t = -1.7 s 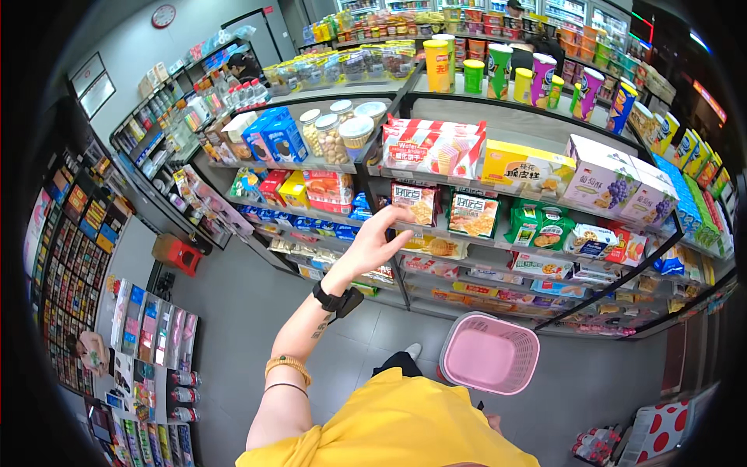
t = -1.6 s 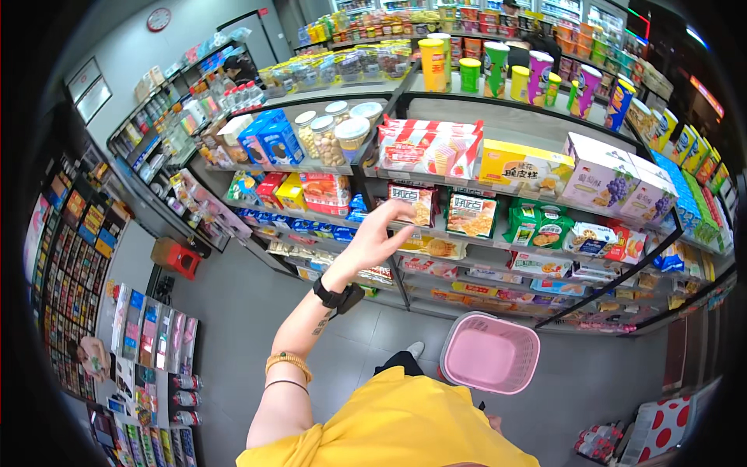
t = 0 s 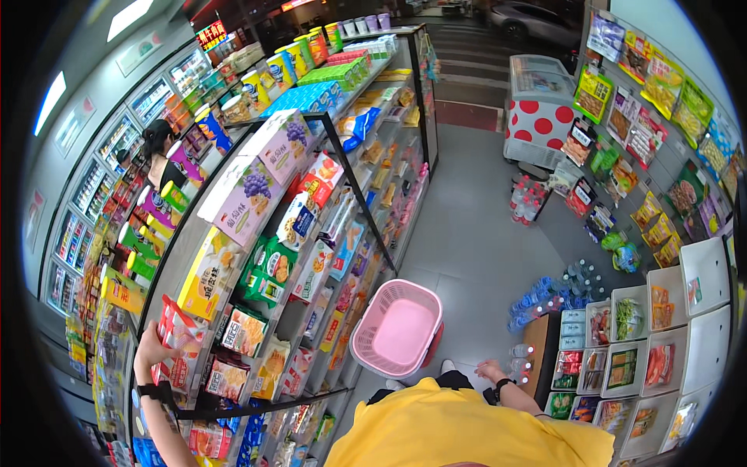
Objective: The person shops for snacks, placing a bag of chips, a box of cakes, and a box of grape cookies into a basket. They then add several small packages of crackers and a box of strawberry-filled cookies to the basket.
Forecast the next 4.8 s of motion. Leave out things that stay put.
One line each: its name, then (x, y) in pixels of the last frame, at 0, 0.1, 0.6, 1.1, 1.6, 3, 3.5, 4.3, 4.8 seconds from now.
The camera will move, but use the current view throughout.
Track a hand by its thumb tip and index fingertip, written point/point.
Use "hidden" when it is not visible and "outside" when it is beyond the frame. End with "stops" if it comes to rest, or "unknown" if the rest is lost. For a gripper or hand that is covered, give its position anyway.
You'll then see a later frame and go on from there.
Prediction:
red and white striped wafer bag: (179, 342) (174, 342) (161, 353) (363, 334) (395, 346) (410, 340) (390, 341) (396, 338) (396, 345)
left hand: (180, 356)/(162, 330) (176, 352)/(156, 328) (174, 371)/(140, 350) (369, 343)/(344, 324) (361, 327)/(342, 321) (380, 441)/(383, 444) (401, 462)/(401, 464) (409, 460)/(407, 463) (266, 365)/(254, 358)
right hand: (474, 373)/(477, 367) (474, 370)/(477, 363) (450, 338)/(450, 329) (393, 374)/(372, 334) (419, 366)/(406, 332) (413, 341)/(416, 343) (400, 340)/(404, 334) (408, 345)/(410, 335) (428, 334)/(424, 328)

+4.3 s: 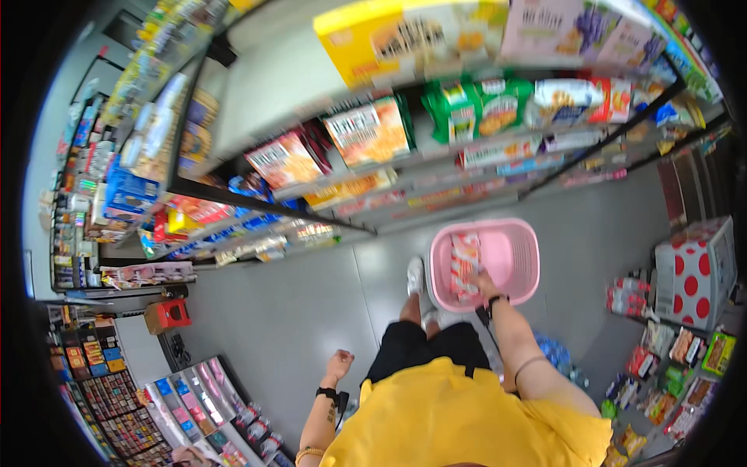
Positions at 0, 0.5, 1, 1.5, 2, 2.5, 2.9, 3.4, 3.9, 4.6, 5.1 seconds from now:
red and white striped wafer bag: (465, 265) (467, 287) stops
yellow and white cake box: (414, 40) (414, 40) (414, 40) (408, 41) (409, 49) (486, 176) (525, 308) (512, 295) (496, 285) (488, 291) (479, 283)
left hand: (350, 359)/(345, 357) (365, 227)/(359, 206) (350, 82)/(294, 31) (362, 79)/(313, 33) (350, 83)/(336, 57) (416, 230)/(399, 183) (489, 320)/(489, 293) (472, 299)/(468, 274) (454, 267)/(453, 255) (386, 271)/(383, 271) (353, 344)/(355, 353)
right hand: (462, 277)/(470, 269) (488, 295)/(491, 287) (491, 330)/(495, 329) (491, 333)/(495, 333) (491, 336)/(495, 336) (526, 302)/(530, 289) (558, 324)/(561, 289) (546, 317)/(550, 293) (527, 323)/(525, 306) (506, 302)/(504, 299) (494, 286)/(488, 284)

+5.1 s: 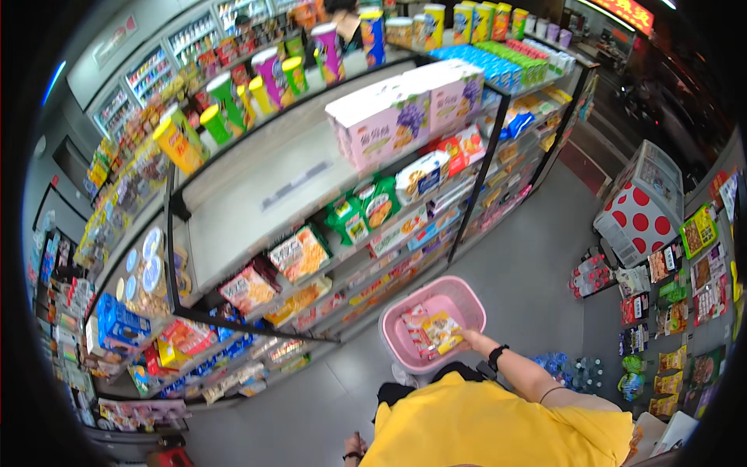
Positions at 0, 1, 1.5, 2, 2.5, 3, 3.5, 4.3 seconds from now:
yellow and white cake box: (442, 333) (420, 323) stops
lilac grape cookie box: (381, 123) (381, 123) (381, 123) (381, 123) (392, 111) (394, 114) (389, 114) (389, 109)
left hand: (354, 426)/(359, 433) (346, 431)/(345, 435) (353, 335)/(348, 329) (386, 147)/(363, 108) (384, 132)/(340, 88) (382, 137)/(343, 86) (377, 132)/(344, 87) (373, 138)/(350, 92)
right hand: (455, 329)/(451, 330) (430, 333)/(431, 333) (480, 361)/(494, 355) unknown

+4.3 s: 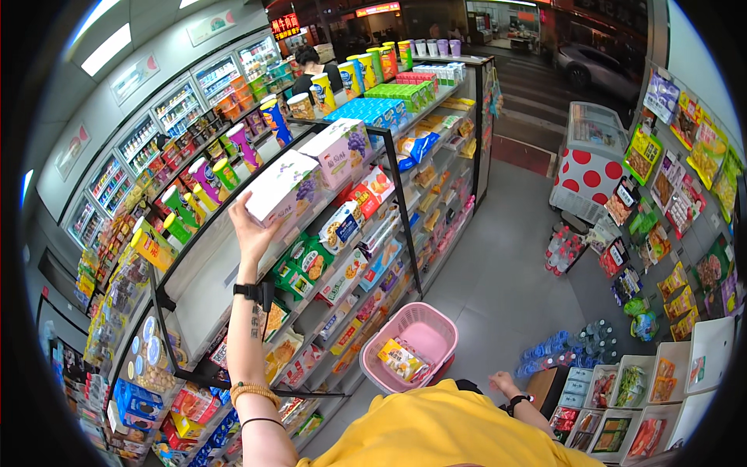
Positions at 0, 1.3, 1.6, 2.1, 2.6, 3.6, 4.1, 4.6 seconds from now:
lilac grape cookie box: (286, 194) (417, 372) (441, 348) (427, 337) (420, 341) (424, 337) stops
left hand: (277, 221)/(249, 194) (378, 369)/(377, 364) (351, 407)/(353, 412) (355, 436)/(351, 430) (351, 408)/(344, 404) (386, 390)/(374, 391) (404, 388)/(391, 391) (460, 418)/(455, 435)
right hand: (489, 377)/(491, 381) (438, 365)/(443, 344) (454, 348)/(470, 340) (432, 340)/(455, 336) (423, 346)/(447, 338) (434, 328)/(434, 329) (515, 328)/(520, 329) (449, 283)/(444, 283)

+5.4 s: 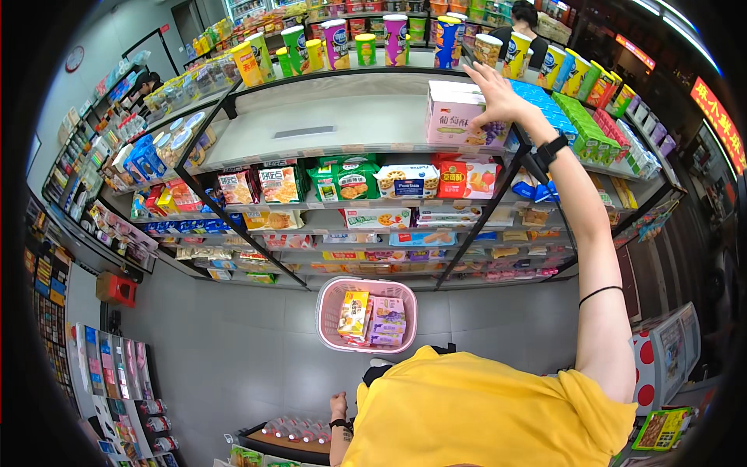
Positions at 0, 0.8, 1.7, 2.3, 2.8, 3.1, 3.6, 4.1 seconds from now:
lilac grape cookie box: (468, 114) (468, 115) (425, 304) (482, 372) (457, 383) (448, 393) (441, 400) (440, 387)
left hand: (345, 392)/(344, 394) (341, 397)/(341, 400) (344, 398)/(343, 400) (339, 378)/(337, 381) (321, 342)/(318, 344) (310, 356)/(309, 356) stops
right hand: (479, 125)/(469, 67) (486, 128)/(466, 85) (439, 319)/(439, 278) (481, 384)/(503, 371) (449, 394)/(477, 390) (439, 404)/(469, 402) (431, 412)/(461, 411) (426, 400)/(455, 394)

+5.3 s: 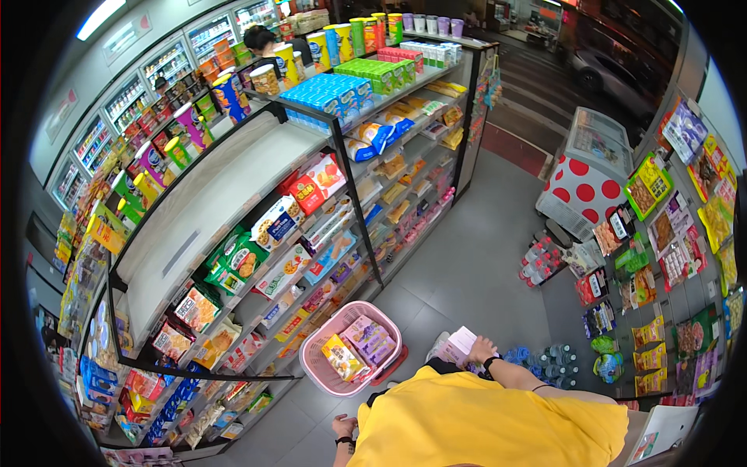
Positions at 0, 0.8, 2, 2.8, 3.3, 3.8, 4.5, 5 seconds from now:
lilac grape cookie box: (461, 347) (461, 344) (461, 345) (460, 344) (462, 345) (464, 347) (463, 331) (463, 338)
left hand: (356, 420)/(347, 415) (360, 419)/(359, 422) (359, 416)/(358, 418) (359, 416)/(358, 418) (359, 416)/(359, 418) (361, 415)/(363, 418) (351, 397)/(334, 397) (355, 401)/(335, 394)
right hand: (464, 364)/(481, 341) (463, 364)/(480, 338) (463, 365)/(480, 339) (463, 364)/(480, 339) (464, 366)/(481, 340) (470, 365)/(486, 339) (476, 342)/(483, 322) (477, 349)/(485, 329)

